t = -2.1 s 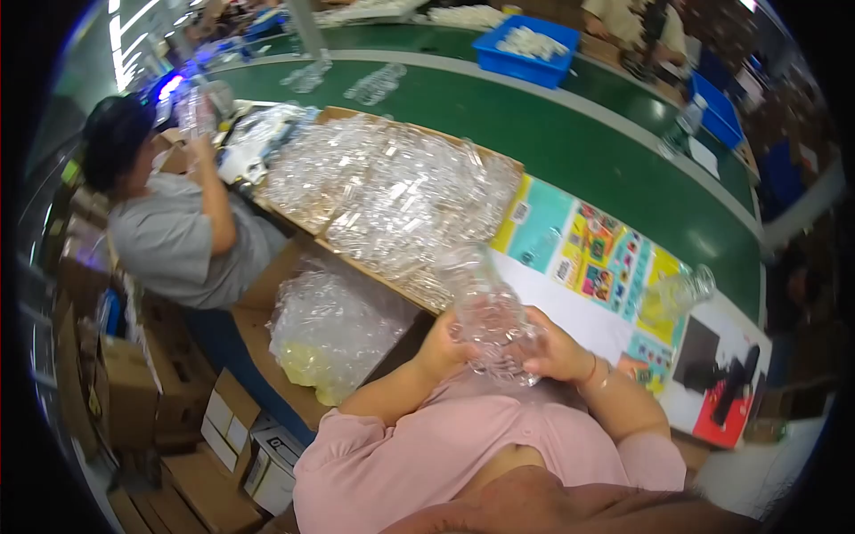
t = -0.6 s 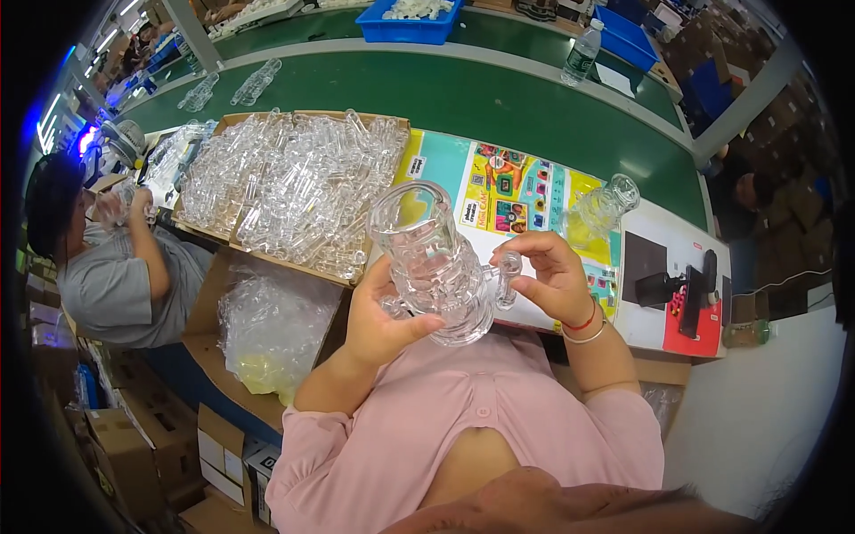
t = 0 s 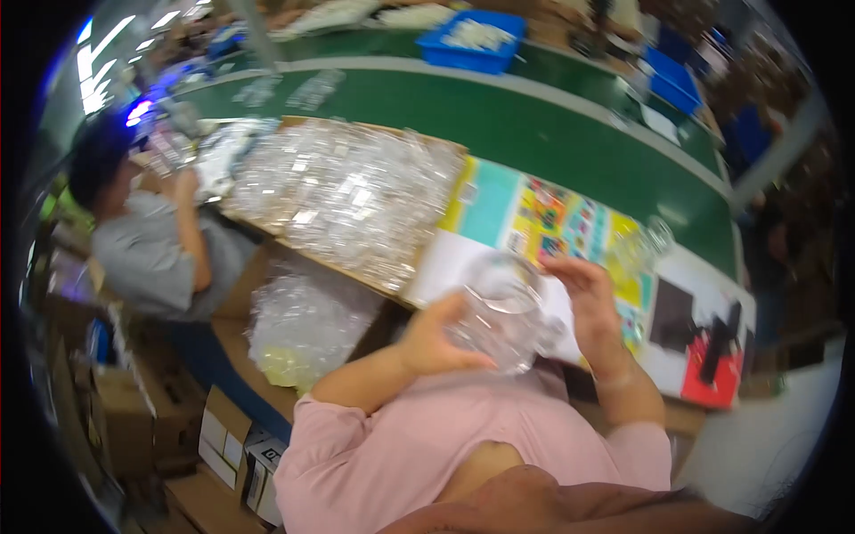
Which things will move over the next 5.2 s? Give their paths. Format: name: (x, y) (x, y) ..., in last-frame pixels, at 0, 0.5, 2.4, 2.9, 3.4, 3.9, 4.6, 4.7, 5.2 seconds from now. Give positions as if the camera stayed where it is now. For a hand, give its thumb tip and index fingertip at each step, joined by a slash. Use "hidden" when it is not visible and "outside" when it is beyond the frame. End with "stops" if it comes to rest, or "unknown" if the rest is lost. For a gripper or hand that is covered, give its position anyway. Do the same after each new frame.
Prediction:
clear plastic figure body: (504, 314) (494, 395) (525, 129) stops
black glue bottle: (679, 332) (679, 332) (679, 332) (679, 332) (679, 332) (709, 350) (582, 315) (562, 305) (599, 303)
clear plastic figure arm: hidden hidden hidden hidden hidden (279, 222) (279, 195) (295, 194) (472, 261)
clear plastic figure arm: (549, 335) hidden (569, 154) (569, 154) hidden hidden hidden hidden hidden
left hand: (490, 367)/(492, 302) (495, 433)/(522, 389) (405, 388)/(447, 395) (343, 206)/(330, 202) (327, 238)/(316, 230) (285, 216)/(278, 215) (287, 194)/(278, 189) (304, 195)/(294, 186) (449, 277)/(443, 251)
right hand: (584, 302)/(572, 260) (533, 418)/(515, 392) (548, 187)/(553, 176) (673, 370)/(695, 360) (679, 361)/(702, 361) (700, 339)/(703, 343) (574, 316)/(575, 296) (558, 314)/(565, 290) (596, 321)/(606, 276)

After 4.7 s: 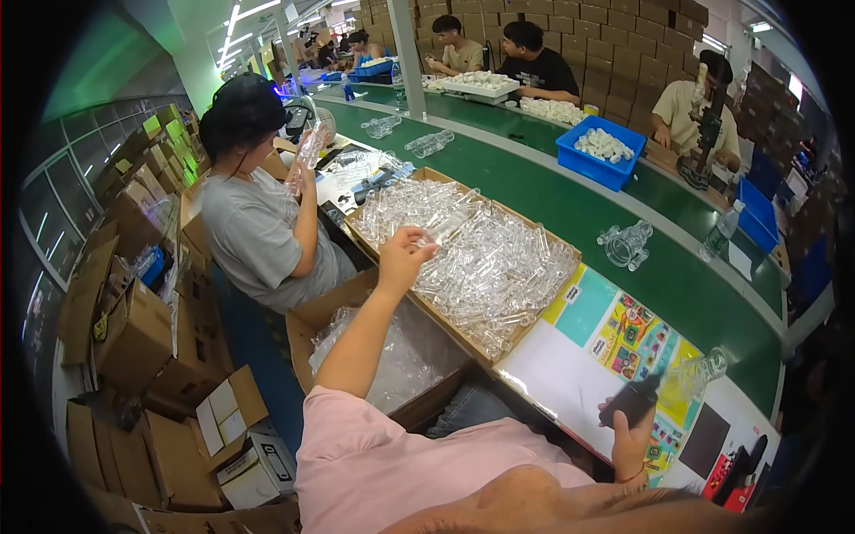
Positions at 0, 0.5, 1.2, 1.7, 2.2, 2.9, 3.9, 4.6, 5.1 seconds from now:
black glue bottle: (632, 402) (663, 403) (692, 404) (693, 397) (700, 395) (715, 380) (678, 424) (679, 422) (664, 439)
clear plastic figure arm: (425, 242) (574, 351) (584, 381) (562, 381) (573, 384) (615, 382) (617, 395) (613, 395) (597, 391)
left hand: (433, 246)/(425, 233) (551, 358)/(553, 335) (579, 384)/(589, 368) (555, 382)/(559, 371) (564, 382)/(567, 373) (583, 398)/(589, 372) (578, 418)/(582, 390) (574, 415)/(584, 393) (573, 408)/(585, 389)
right hand: (621, 411)/(631, 393) (653, 420)/(668, 386) (698, 417)/(694, 395) (700, 404)/(697, 386) (712, 404)/(705, 389) (740, 384)/(732, 361) (666, 440)/(677, 414) (665, 437)/(678, 413) (620, 465)/(663, 440)

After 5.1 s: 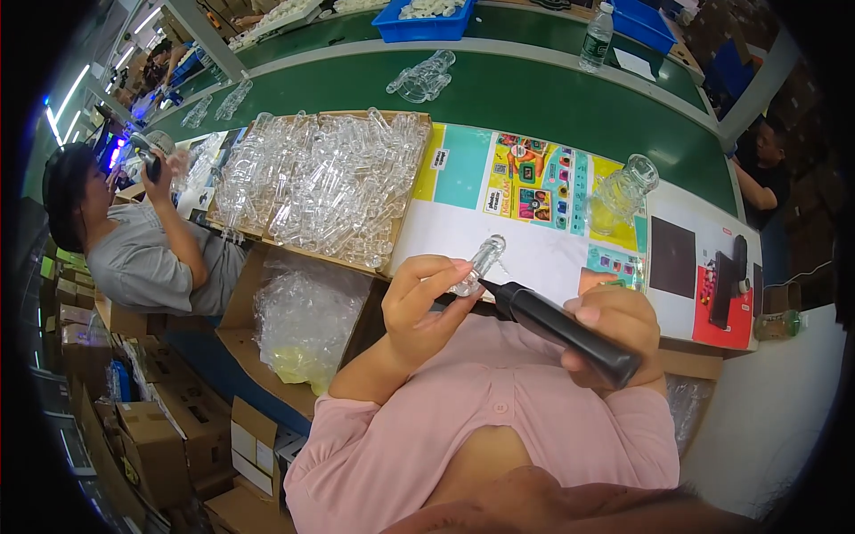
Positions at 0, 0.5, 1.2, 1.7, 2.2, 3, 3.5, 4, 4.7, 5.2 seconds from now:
black glue bottle: (564, 331) (568, 342) (548, 360) (575, 313) (599, 237) (575, 242) (573, 240) (580, 282) (577, 295) (564, 324)
clear plastic figure arm: (480, 264) (484, 302) (471, 287) (479, 279) (489, 184) (465, 176) stops
clear plastic figure arm: hidden hidden hidden hidden hidden (306, 235) (434, 249) (497, 260) (498, 264) (489, 265)
left hand: (472, 289)/(466, 266) (475, 308)/(466, 263) (473, 304)/(455, 266) (475, 296)/(456, 266) (496, 193)/(485, 176) (314, 236)/(301, 233) (413, 261)/(402, 235) (479, 299)/(465, 268) (478, 302)/(467, 277) (470, 295)/(467, 267)
right hand: (547, 351)/(586, 311) (551, 377)/(590, 333) (561, 368)/(572, 365) (570, 339)/(598, 289) (624, 222)/(611, 219) (594, 224)/(574, 226) (603, 215)/(584, 218) (613, 290)/(597, 248) (592, 302)/(591, 265) (554, 346)/(577, 301)

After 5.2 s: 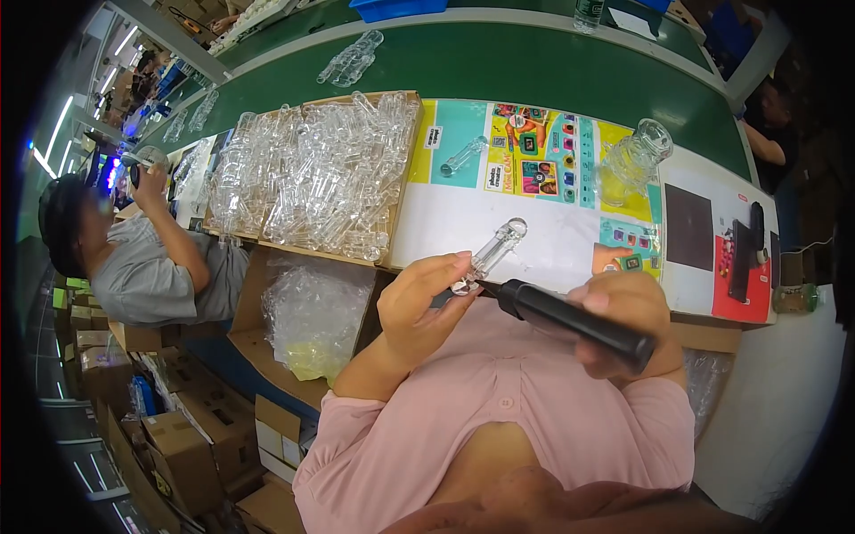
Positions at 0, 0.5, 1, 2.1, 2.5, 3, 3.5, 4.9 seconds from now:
clear plastic figure body: (635, 158) (635, 158) (635, 158) (635, 158) (635, 158) (635, 158) (635, 158) (604, 217)
black glue bottle: (574, 324) (573, 344) (571, 348) (576, 332) (612, 258) (730, 227) (717, 242) (708, 241)
clear plastic figure arm: (490, 254) (500, 282) (505, 294) (504, 279) (503, 271) (533, 253) (582, 247) (622, 261)
left hand: (473, 286)/(465, 260) (477, 302)/(472, 257) (477, 314)/(477, 270) (482, 304)/(473, 265) (485, 299)/(477, 265) (514, 249)/(517, 222) (580, 223)/(588, 213) (590, 285)/(568, 197)
right hand: (564, 346)/(588, 300) (566, 389)/(593, 339) (567, 391)/(594, 344) (572, 370)/(600, 322) (659, 261)/(630, 216) (724, 249)/(724, 230) (705, 236)/(719, 234) (636, 262)/(635, 227)

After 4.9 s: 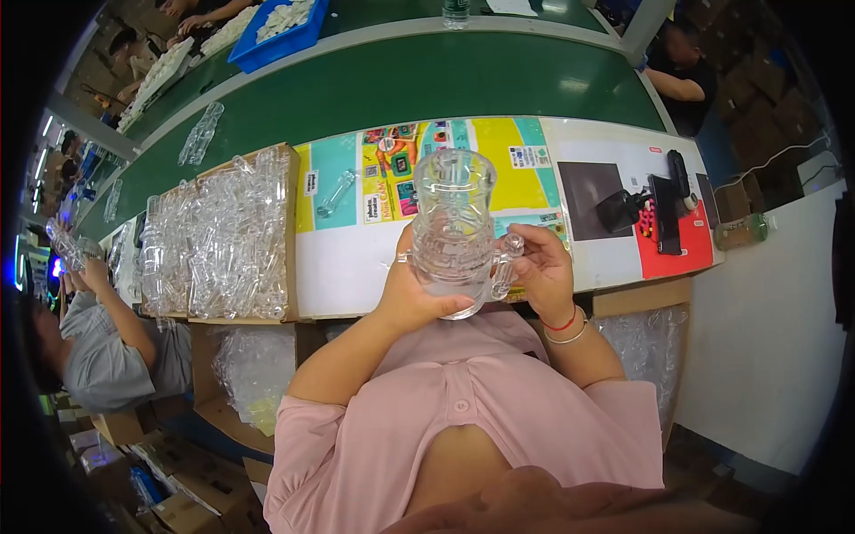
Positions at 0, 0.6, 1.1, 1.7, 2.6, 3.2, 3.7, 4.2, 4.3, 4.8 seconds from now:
clear plastic figure body: (453, 236) (394, 288) (389, 389) (270, 321) (269, 298) (259, 298) (278, 306) (340, 410) (358, 423) (314, 278)
clear plastic figure arm: (335, 194) (335, 194) (335, 194) (335, 194) (335, 194) (369, 248) (389, 290) (402, 280) (404, 279) (417, 269)
clear plastic figure arm: (506, 264) (463, 317) (402, 300) (338, 281) (327, 321) (294, 329) (309, 335) hidden hidden hidden
left hand: (471, 301)/(436, 214) (415, 346)/(408, 269) (414, 395)/(412, 338) (331, 350)/(310, 273) (292, 324)/(301, 271) (325, 328)/(290, 273) (349, 338)/(317, 274) (407, 403)/(394, 355) (420, 414)/(406, 376) (375, 302)/(350, 255)
right hand: (520, 262)/(515, 225) (491, 278)/(470, 229) (413, 348)/(353, 324) (357, 284)/(328, 266) (358, 249)/(338, 224) (377, 258)/(366, 234) (397, 305)/(372, 273) (421, 367)/(366, 332) (439, 394)/(382, 369) (388, 234)/(370, 208)

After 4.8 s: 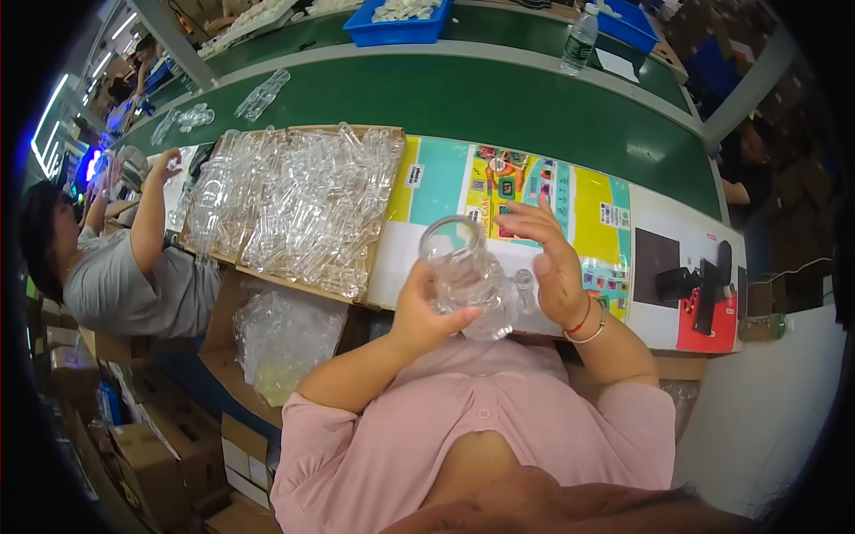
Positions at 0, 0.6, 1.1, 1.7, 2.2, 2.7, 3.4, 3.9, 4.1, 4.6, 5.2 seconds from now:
clear plastic figure body: (468, 278) (455, 239) (472, 94) (435, 86) stops
clear plastic figure arm: (525, 294) (524, 241) (495, 104) hidden hidden hidden hidden hidden hidden hidden hidden
bagged stack of clear plastic parts: hidden hidden hidden hidden hidden (634, 450) (624, 400) (674, 409) (750, 345) (548, 86) (527, 52)
left hand: (480, 312)/(462, 261) (448, 265)/(406, 203) (490, 288)/(491, 250) (478, 267)/(474, 265) (544, 348)/(552, 336) (576, 420)/(589, 408) (608, 408)/(596, 391) (572, 422)/(615, 373) (563, 381)/(597, 322) (495, 242)/(486, 179) (517, 198)/(471, 103)
right hand: (531, 257)/(513, 228) (505, 272)/(500, 240) (491, 95)/(483, 102) (645, 436)/(660, 430) (617, 492)/(639, 491) (598, 492)/(609, 481) (682, 387)/(662, 391) (733, 427)/(735, 410) (789, 398)/(803, 352) (600, 66)/outside unknown

